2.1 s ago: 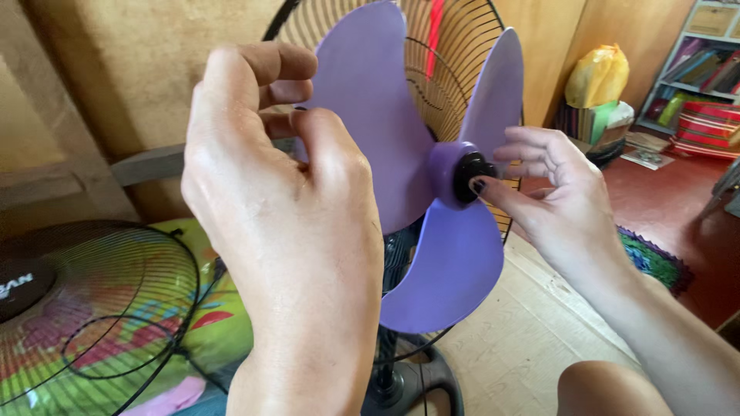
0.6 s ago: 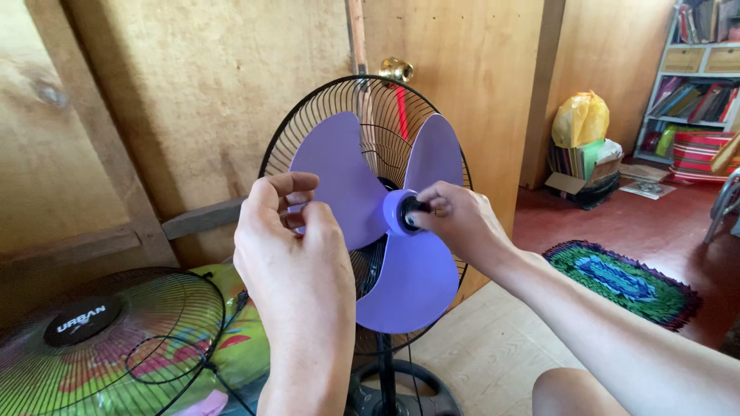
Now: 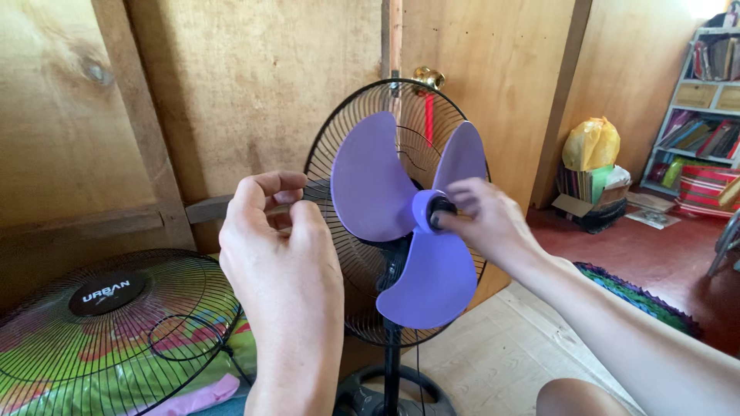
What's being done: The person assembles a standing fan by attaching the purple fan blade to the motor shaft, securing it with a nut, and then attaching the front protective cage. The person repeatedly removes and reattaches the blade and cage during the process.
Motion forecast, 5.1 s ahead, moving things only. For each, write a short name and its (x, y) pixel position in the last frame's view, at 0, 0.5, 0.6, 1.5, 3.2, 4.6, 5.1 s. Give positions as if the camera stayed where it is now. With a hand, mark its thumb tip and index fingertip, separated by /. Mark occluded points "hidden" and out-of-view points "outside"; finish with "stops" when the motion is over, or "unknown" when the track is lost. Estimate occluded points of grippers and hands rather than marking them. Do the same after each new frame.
purple three-blade fan propeller: (424, 211) (424, 211) (424, 211) (433, 208) hidden (439, 207) (439, 207)
black blade nut: (441, 213) (445, 215) (448, 213) (461, 211) hidden (463, 214) hidden
black wire front fan cage: (111, 318) (111, 318) (111, 318) (111, 318) (159, 318) (444, 183) (436, 208)
left hand: (295, 207)/(300, 187) (295, 215)/(298, 200) (299, 211)/(302, 196) (347, 196)/(338, 171) (7, 399)/(16, 407) (370, 218)/(298, 204) (369, 266)/(308, 241)
right hand: (438, 218)/(453, 190) (448, 207)/(470, 199) (448, 208)/(464, 214) (456, 221)/(462, 213) (213, 275)/(222, 282) (535, 173)/(516, 184) (515, 206)/(497, 212)

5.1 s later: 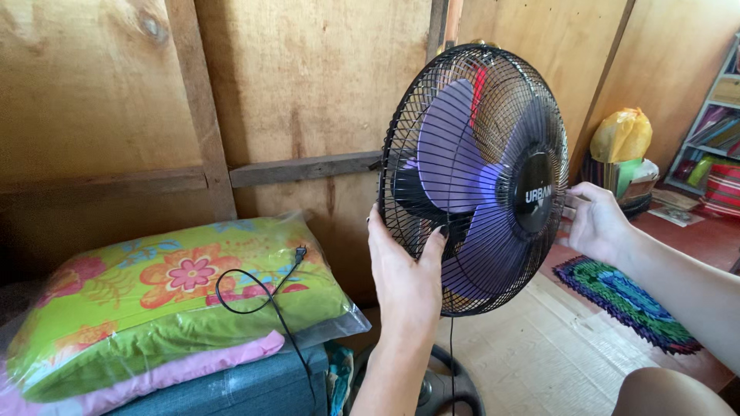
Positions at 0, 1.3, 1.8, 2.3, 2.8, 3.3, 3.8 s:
black wire front fan cage: (497, 185) (520, 221) (564, 218) (593, 198) (610, 174) stops
black standing fan with rear cage: (437, 214) (468, 257) (508, 260) (521, 210) (511, 200) stops
left hand: (438, 235)/(372, 207) (448, 234)/(368, 207) (496, 220)/(400, 188) (534, 201)/(467, 178) (501, 161)/(573, 180) (514, 150)/(576, 243) (486, 161)/(542, 264)
right hand: (570, 190)/(548, 196) (618, 195)/(589, 228) (628, 197)/(594, 229) (671, 195)/(605, 228) (726, 177)/(637, 191) (666, 154)/(705, 231) (627, 153)/(669, 240)

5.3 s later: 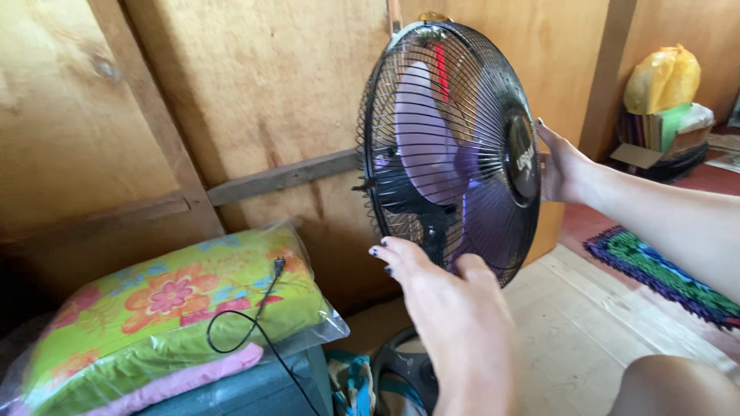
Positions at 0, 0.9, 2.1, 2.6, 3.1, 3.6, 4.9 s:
black wire front fan cage: (474, 159) (520, 136) (111, 220) (207, 263) (195, 283) (164, 292) (164, 292)
left hand: (457, 261)/(389, 244) (473, 201)/(479, 190) outside (12, 331)/(36, 325) (47, 281)/(80, 288) (283, 140)/(285, 155) (463, 172)/(434, 125)
right hand: (537, 121)/(508, 157) (573, 88)/(544, 108) (247, 146)/(240, 147) (253, 233)/(253, 239) (235, 225)/(258, 227) (345, 112)/(335, 111) (497, 152)/(498, 156)

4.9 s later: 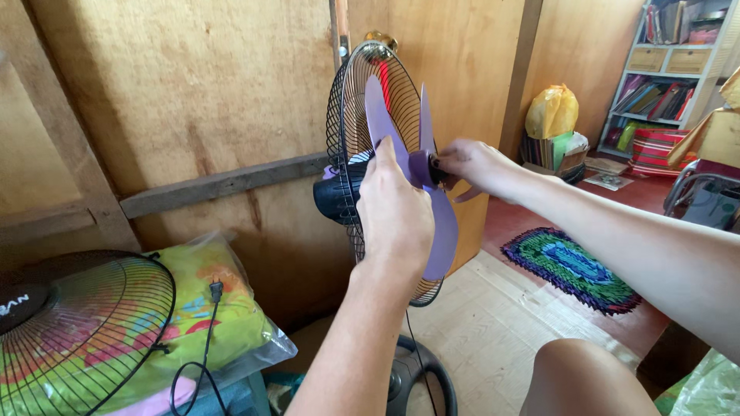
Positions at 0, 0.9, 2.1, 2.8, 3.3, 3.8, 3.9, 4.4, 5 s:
left hand: (414, 184)/(385, 138) (405, 186)/(377, 138) (370, 174)/(351, 157) (390, 184)/(377, 198) (386, 189)/(382, 198) (390, 202)/(382, 214) (391, 205)/(383, 216) (391, 215)/(383, 224) (395, 222)/(385, 229)
right hand: (440, 165)/(440, 169) (443, 163)/(443, 173) (445, 177)/(441, 167) (443, 174)/(441, 179) (443, 167)/(442, 171) (441, 178)/(438, 161) (441, 181)/(438, 158) (437, 182)/(435, 169) (438, 174)/(442, 175)

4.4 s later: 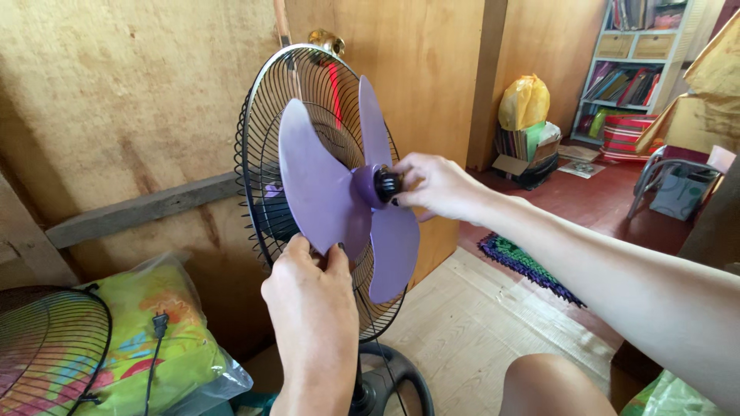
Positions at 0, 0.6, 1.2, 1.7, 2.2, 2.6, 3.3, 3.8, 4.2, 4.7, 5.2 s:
black blade nut: (387, 185) (386, 184) (385, 185) (391, 109) (4, 247) outside hidden hidden hidden hidden hidden
black standing fan with rear cage: (277, 215) (277, 215) (277, 215) (277, 215) (277, 215) (277, 215) (277, 215) (294, 216) (296, 219) (300, 218) (301, 216)
left hand: (335, 245)/(328, 255) (339, 254)/(329, 261) (339, 254)/(330, 263) (312, 224)/(279, 205) outside outside outside (273, 185)/(298, 208) (279, 184)/(316, 187) (286, 187)/(312, 197) (301, 177)/(329, 179)
right hand: (396, 196)/(396, 180) (397, 186)/(404, 185) (391, 186)/(391, 181) (398, 117)/(398, 122) outside outside (115, 191)/(118, 147) (370, 168)/(378, 186) (354, 181)/(357, 183) (370, 193)/(373, 185) (370, 190)/(375, 181)

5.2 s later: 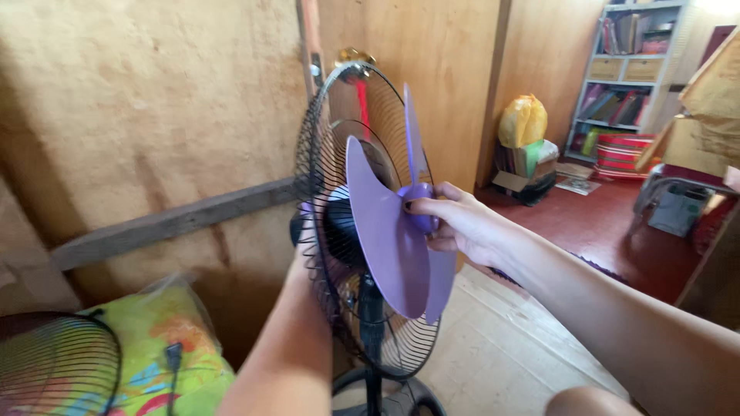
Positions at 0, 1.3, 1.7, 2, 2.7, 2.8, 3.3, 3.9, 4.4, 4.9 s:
purple three-blade fan propeller: (416, 207) (576, 187) (489, 185) (482, 163) (520, 129) (519, 133) (474, 206) (517, 245) (548, 242) (574, 252)
black standing fan with rear cage: (340, 233) (358, 221) (353, 222) (342, 247) stops
left hand: (331, 191)/(358, 194) (327, 180)/(337, 196) (285, 213)/(283, 239) (259, 189)/(269, 201) (289, 360)/(294, 362) (291, 350)/(298, 355) (330, 216)/(360, 247) (342, 253)/(351, 233) (344, 238)/(352, 213) (345, 233)/(350, 202)
right hand: (411, 205)/(412, 196) (580, 159)/(556, 171) (488, 171)/(476, 174) (482, 149)/(473, 152) (514, 101)/(503, 105) (508, 113)/(499, 119) (451, 190)/(455, 193) (486, 216)/(479, 214) (512, 209)/(497, 206) (531, 205)/(515, 201)

